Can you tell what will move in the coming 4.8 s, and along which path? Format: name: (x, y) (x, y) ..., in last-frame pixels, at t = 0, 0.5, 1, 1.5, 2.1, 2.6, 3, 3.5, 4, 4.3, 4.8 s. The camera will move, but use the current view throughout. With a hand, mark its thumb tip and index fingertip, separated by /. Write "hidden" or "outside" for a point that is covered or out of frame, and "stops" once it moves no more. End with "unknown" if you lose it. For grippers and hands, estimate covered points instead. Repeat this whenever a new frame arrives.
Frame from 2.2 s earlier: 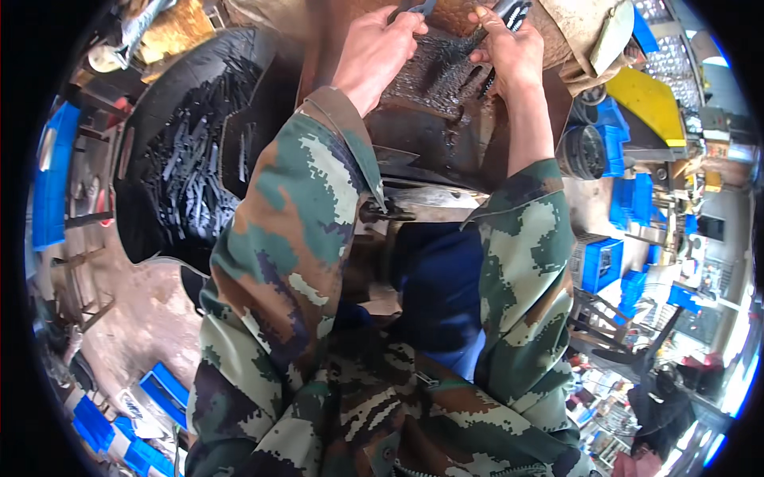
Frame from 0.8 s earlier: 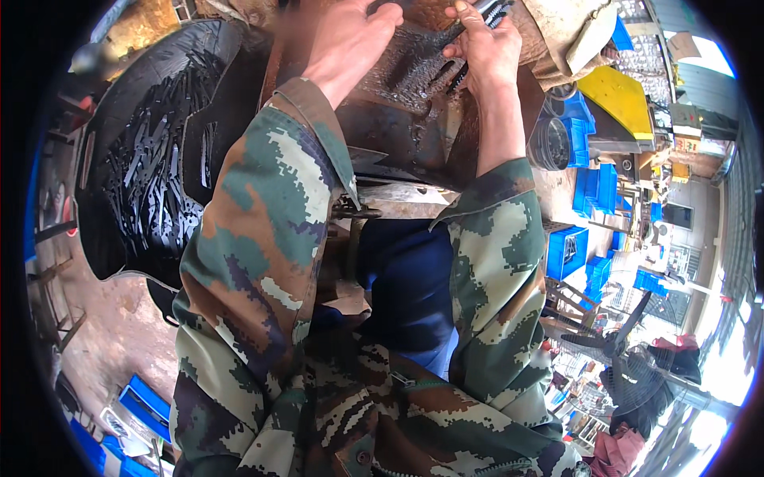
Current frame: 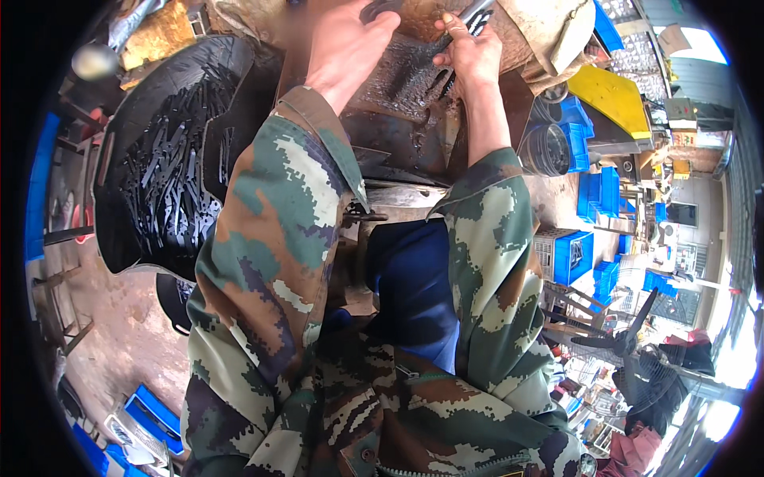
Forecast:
metal clamp jig with rod handle: (427, 64) (423, 102) (402, 171) (407, 170) (407, 170) (407, 170) (407, 170) (402, 167) (419, 117) (429, 76) (426, 62)
bunch of dark metal blanks: (469, 36) (475, 98) (423, 181) (465, 113) (477, 121) (483, 134) (474, 149) (403, 210) (466, 134) (482, 52) (472, 38)
flat metal blank: hidden (407, 50) (395, 103) (449, 92) (443, 111) (454, 118) hidden hidden hidden hidden hidden
flat metal blank: (376, 10) (384, 10) (363, 86) (409, 80) (374, 87) (382, 99) (379, 99) (381, 95) (396, 60) hidden hidden
flat metal blank: (386, 6) (396, 8) (368, 82) (408, 75) (377, 82) (369, 91) (367, 66) (347, 62) (355, 37) (363, 17) (395, 15)
left hand: (393, 19)/(389, 23) (390, 27)/(384, 31) (355, 98)/(349, 86) (418, 90)/(415, 103) (361, 95)/(368, 101) (364, 99)/(373, 92) (364, 75)/(360, 69) (342, 72)/(334, 71) (356, 30)/(355, 29) (365, 28)/(356, 23) (383, 25)/(387, 28)
right hand: (447, 16)/(449, 17) (425, 112)/(428, 98) (411, 197)/(400, 180) (452, 89)/(447, 88) (456, 101)/(452, 102) (478, 106)/(467, 111) (479, 118)/(468, 123) (414, 217)/(395, 192) (426, 124)/(437, 111) (452, 30)/(455, 36) (445, 18)/(451, 24)

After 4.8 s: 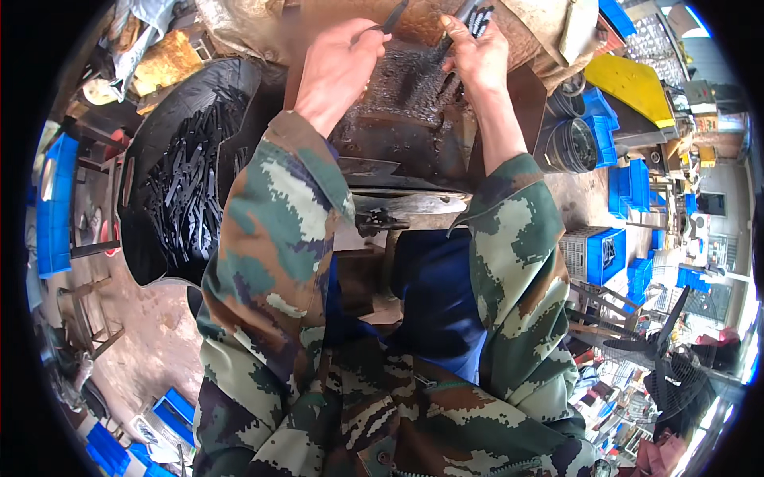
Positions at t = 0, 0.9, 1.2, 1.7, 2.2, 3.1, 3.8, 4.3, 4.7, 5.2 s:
metal clamp jig with rod handle: (427, 66) (408, 81) (434, 101) (440, 81) (425, 70) stops
flat metal blank: (388, 23) hidden hidden hidden (376, 32) (369, 38) (364, 36) stops
left hand: (377, 34)/(383, 36) (599, 387)/(618, 351) (618, 404)/(608, 386) (440, 55)/(444, 50) (364, 46)/(369, 47) (366, 50)/(364, 52) (366, 45)/(363, 48) (366, 41)/(362, 45) (368, 44)/(363, 48) (360, 47)/(355, 44)
right hand: (440, 19)/(449, 24) (425, 8)/(434, 8) (441, 7)/(451, 14) (446, 14)/(454, 17) (442, 16)/(447, 22) (442, 17)/(446, 21) (443, 17)/(449, 20) (447, 17)/(453, 23) (448, 17)/(455, 23) (442, 17)/(448, 21)

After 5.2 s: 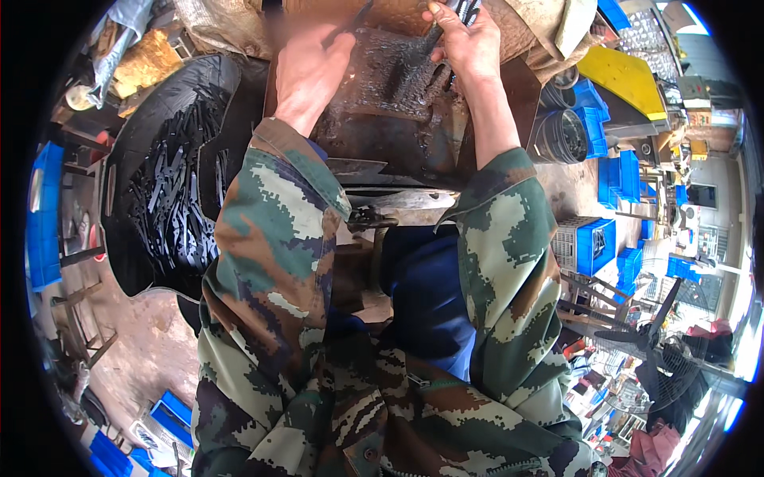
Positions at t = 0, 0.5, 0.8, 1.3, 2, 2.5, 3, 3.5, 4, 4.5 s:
metal clamp jig with rod handle: (414, 62) (417, 55) (422, 71) (400, 166) (404, 170) (404, 170) (404, 170) (404, 170) (404, 170) (403, 159)
bunch of dark metal blanks: (463, 24) (460, 18) (468, 49) (410, 211) (470, 107) (469, 107) (512, 131) (495, 142) (462, 159) (430, 204)
flat metal blank: hidden hidden hidden (389, 100) (430, 80) (427, 98) (470, 118) (490, 133) hidden hidden
flat metal blank: (351, 24) (347, 12) (342, 15) (367, 61) (395, 64) (374, 60) (382, 95) (386, 99) (383, 97) (383, 91)
left hand: (348, 38)/(342, 34) (348, 27)/(342, 26) (348, 33)/(344, 34) (361, 75)/(346, 76) (392, 84)/(391, 92) (365, 76)/(365, 76) (359, 102)/(369, 96) (362, 101)/(374, 96) (356, 78)/(349, 76) (342, 64)/(332, 67)
right hand: (435, 6)/(441, 10) (433, 2)/(437, 5) (436, 41)/(436, 38) (416, 215)/(396, 199) (456, 86)/(449, 83) (446, 88)/(439, 93) (504, 103)/(485, 108) (507, 105)/(492, 110) (439, 163)/(434, 154) (421, 206)/(405, 182)

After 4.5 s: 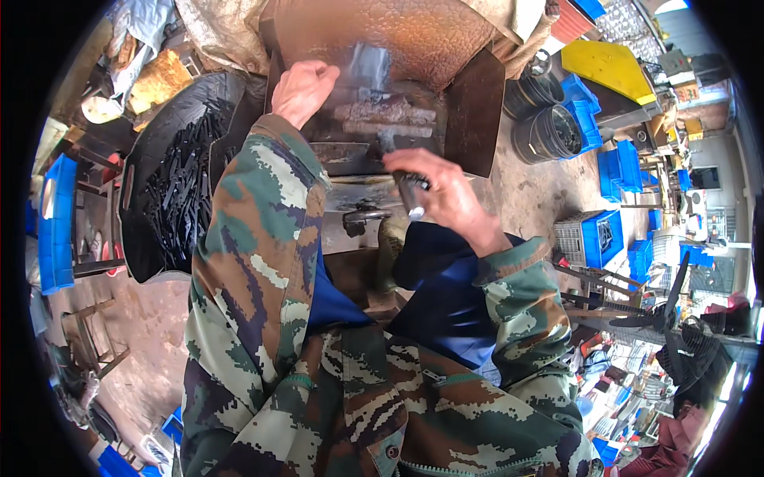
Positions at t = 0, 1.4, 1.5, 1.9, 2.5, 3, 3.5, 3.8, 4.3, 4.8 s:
metal clamp jig with rod handle: (388, 143) (402, 67) (398, 61) stops
bunch of dark metal blanks: (418, 182) (450, 20) (437, 21) stops
flat metal blank: (370, 93) (350, 41) (339, 40) stops
left hand: (332, 73)/(325, 77) (195, 99)/(201, 98) (157, 155)/(159, 156) (166, 215)/(150, 225) (166, 214)/(151, 223) (156, 211)/(147, 219) (189, 211)/(177, 198) (186, 228)/(179, 217) (170, 231)/(172, 224) (150, 213)/(146, 206)
right hand: (411, 186)/(392, 163) (420, 13)/(422, 22) (415, 10)/(415, 17) (407, 9)/(411, 17) (413, 11)/(414, 17) stops

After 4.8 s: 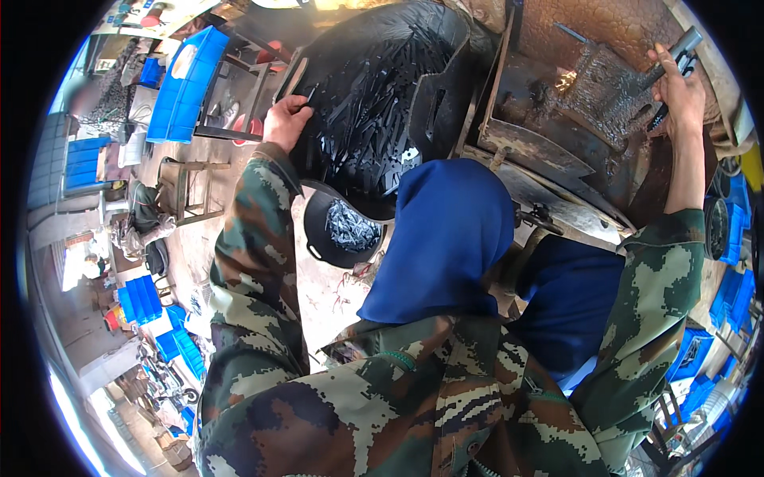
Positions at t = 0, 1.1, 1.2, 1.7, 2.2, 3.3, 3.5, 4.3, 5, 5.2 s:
metal clamp jig with rod handle: (633, 87) (633, 88) (634, 89) (635, 89) (631, 83) (633, 86) (636, 86) (648, 82) (640, 82) (632, 136)
bunch of dark metal blanks: (678, 74) (678, 75) (679, 76) (681, 78) (677, 71) (675, 73) (677, 73) (682, 76) (691, 82) (684, 146)
flat metal blank: (572, 32) (571, 33) (572, 33) (578, 36) (570, 33) (569, 34) (571, 33) (577, 40) (588, 40) (592, 48)
flat metal blank: hidden hidden hidden hidden hidden (352, 117) (362, 112) (670, 92) (661, 53) (650, 41)
left hand: (309, 109)/(306, 101) (322, 106)/(315, 88) (322, 106)/(315, 88) (318, 116)/(312, 108) (315, 151)/(304, 139) (349, 129)/(345, 118) (365, 124)/(354, 115) (647, 109)/(656, 99) (655, 65)/(649, 62) (637, 55)/(630, 56)
right hand: (661, 49)/(654, 48) (661, 53)/(657, 50) (663, 53)/(658, 49) (664, 57)/(657, 51) (658, 51)/(655, 46) (656, 45)/(653, 50) (659, 47)/(657, 52) (661, 53)/(662, 56) (663, 62)/(664, 67) (657, 116)/(657, 110)

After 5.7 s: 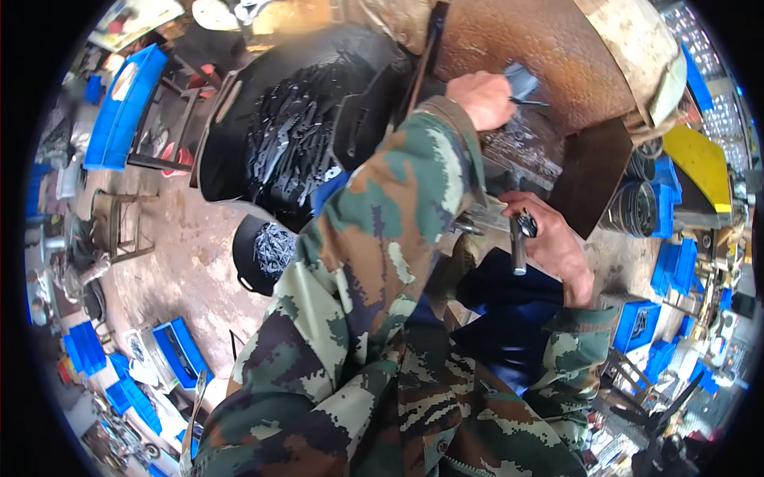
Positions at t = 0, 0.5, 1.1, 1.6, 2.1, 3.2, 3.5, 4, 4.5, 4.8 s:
metal clamp jig with rod handle: (513, 193) (508, 182) (508, 182) (508, 182) (508, 182) (536, 120) (538, 97) stops
bunch of dark metal blanks: (526, 223) (581, 171) (589, 155) (601, 185) (598, 180) (602, 104) (596, 80) (587, 80) stops
flat metal blank: (508, 82) (517, 109) (547, 126) (575, 154) hidden hidden hidden hidden hidden hidden
flat metal blank: (526, 101) (511, 90) (531, 87) (500, 115) hidden hidden (475, 45) (478, 47) stops
left hand: (504, 106)/(495, 102) (502, 99)/(497, 103) (525, 96)/(526, 100) (487, 116)/(496, 116) (490, 109)/(487, 105) (523, 72)/(514, 70) (516, 72)/(509, 72) (477, 53)/(477, 53) (245, 175)/(240, 169) (252, 177)/(243, 171)
right hand: (513, 232)/(509, 211) (574, 146)/(568, 142) (581, 131)/(574, 133) (613, 154)/(597, 153) (586, 157)/(578, 163) (575, 91)/(571, 90) (569, 61)/(570, 72) (562, 60)/(568, 78) (560, 58)/(564, 72) (565, 60)/(564, 62)

